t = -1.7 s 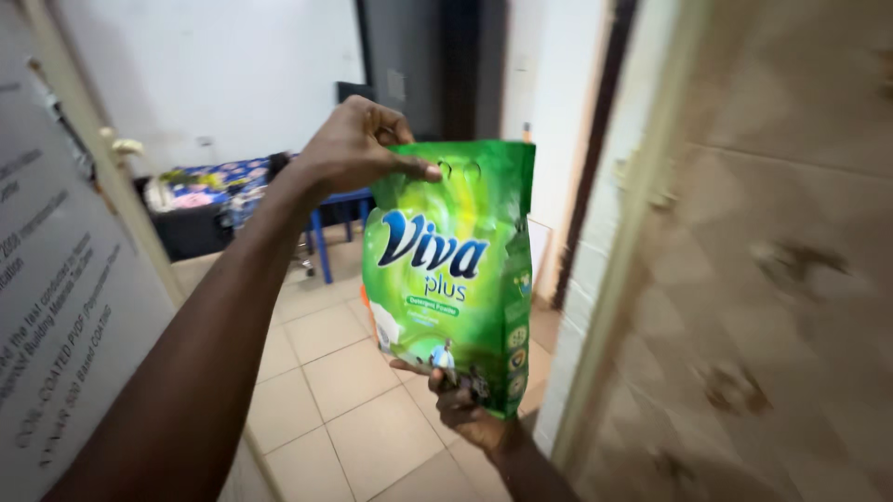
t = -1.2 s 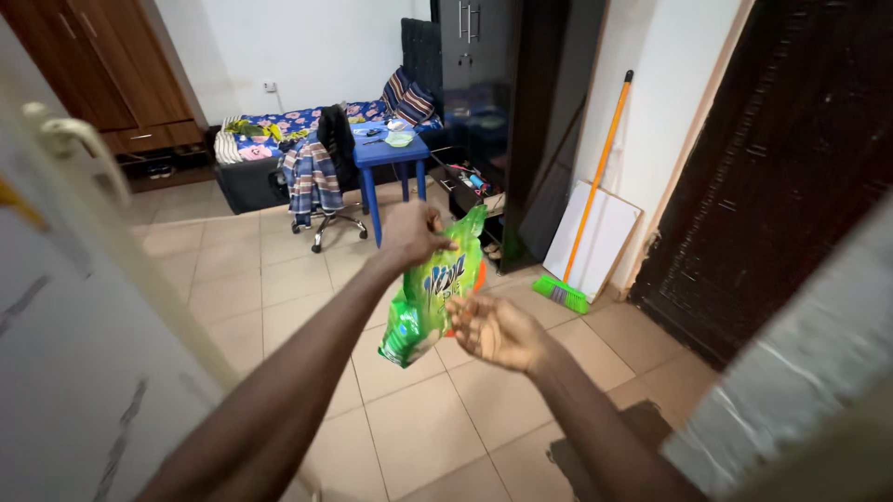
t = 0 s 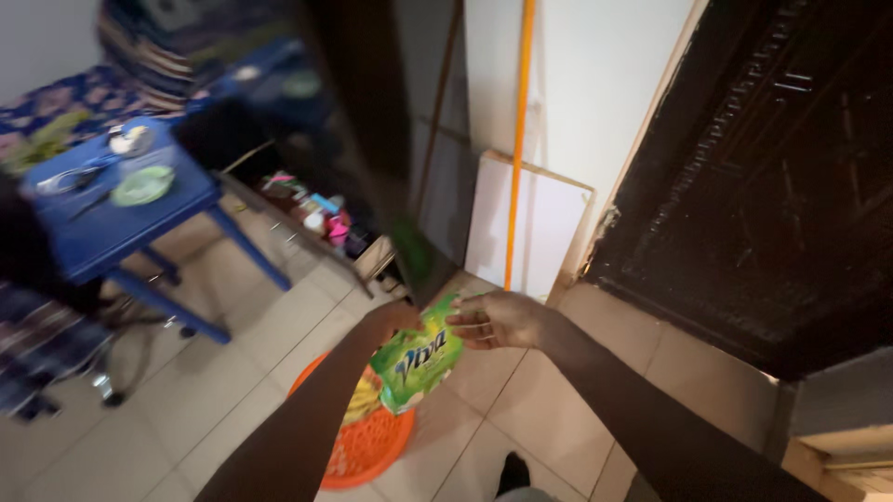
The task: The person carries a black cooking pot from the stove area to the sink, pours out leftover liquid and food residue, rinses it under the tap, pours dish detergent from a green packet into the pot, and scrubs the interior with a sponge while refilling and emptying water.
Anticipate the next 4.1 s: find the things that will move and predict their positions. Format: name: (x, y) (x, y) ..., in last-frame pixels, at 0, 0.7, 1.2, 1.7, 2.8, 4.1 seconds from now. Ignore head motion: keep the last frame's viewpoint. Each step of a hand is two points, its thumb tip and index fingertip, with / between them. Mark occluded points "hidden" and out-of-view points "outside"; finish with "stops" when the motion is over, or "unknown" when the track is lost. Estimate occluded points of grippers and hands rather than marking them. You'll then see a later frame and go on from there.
green detergent packet: (417, 361) (403, 353) (401, 311) (433, 333) hidden hidden
left hand: (422, 326)/(419, 327) (412, 354)/(405, 355) (420, 292)/(396, 284) (526, 386)/(520, 382) unknown
right hand: (458, 303)/(453, 305) (435, 363)/(429, 365) (418, 340)/(425, 340) (544, 371)/(545, 370) unknown

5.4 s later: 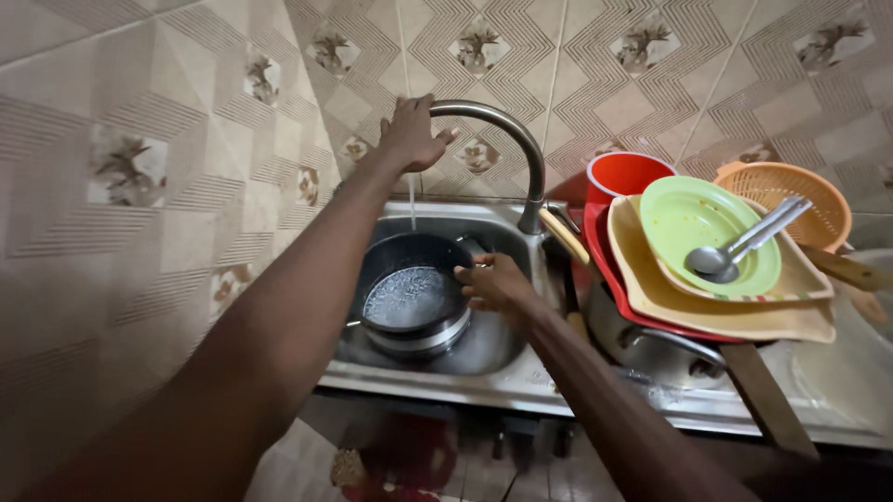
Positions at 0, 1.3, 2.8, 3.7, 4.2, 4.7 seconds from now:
dark cabinet door: (628, 467) (628, 467) outside hidden hidden outside
left hand: (456, 127)/(430, 90) (370, 325)/(340, 276) outside outside outside outside
right hand: (460, 269)/(469, 269) (437, 325)/(461, 305) outside outside outside outside

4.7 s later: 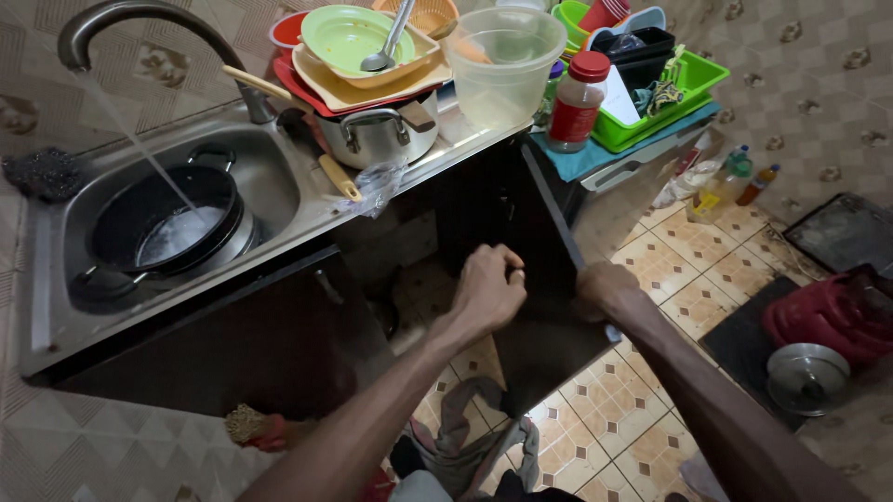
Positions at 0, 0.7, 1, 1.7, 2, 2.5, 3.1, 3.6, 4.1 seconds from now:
dark cabinet door: (551, 286) (449, 272) (407, 254) (351, 169) hidden hidden hidden hidden hidden
orange plastic strainer: (421, 14) (421, 14) (421, 14) (421, 14) (421, 14) (432, 26) outside (451, 24) (435, 25)
yellow mesh sponge: hidden hidden hidden hidden hidden hidden outside (394, 23) (389, 51)
left hand: (519, 274)/(515, 265) (413, 311)/(393, 293) (376, 280)/(362, 264) (253, 71)/(256, 73) (274, 14)/(274, 15) outside outside (406, 44)/(406, 34) (389, 40)/(376, 42)
right hand: (584, 303)/(592, 296) (403, 293)/(402, 284) (368, 268)/(363, 264) (324, 3)/(346, 6) outside outside outside (468, 1)/outside (461, 7)/(462, 6)

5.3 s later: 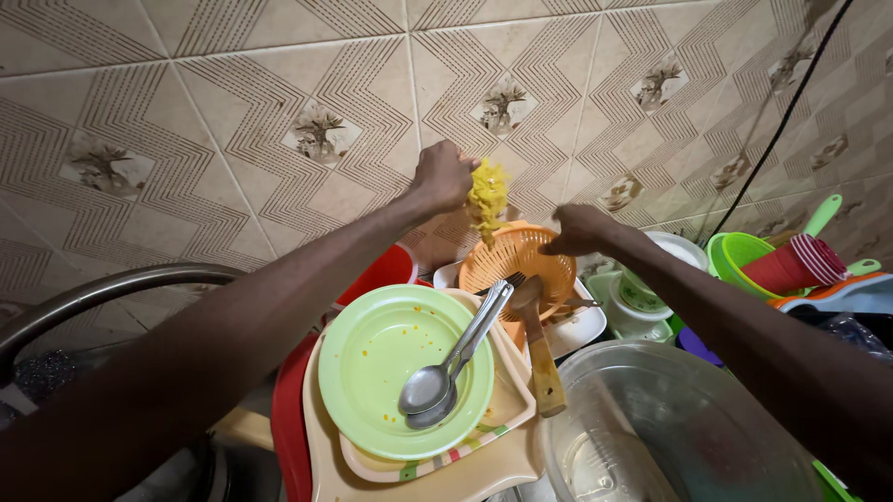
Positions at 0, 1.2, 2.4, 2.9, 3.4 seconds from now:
yellow mesh sponge: (486, 195) (496, 216) (430, 210) (147, 414) outside
left hand: (477, 162)/(460, 177) (487, 204)/(468, 178) (401, 181)/(403, 158) outside outside
right hand: (540, 253)/(555, 218) (535, 227)/(525, 232) (431, 181)/(423, 195) (89, 404)/(148, 360) (183, 469)/(157, 451)

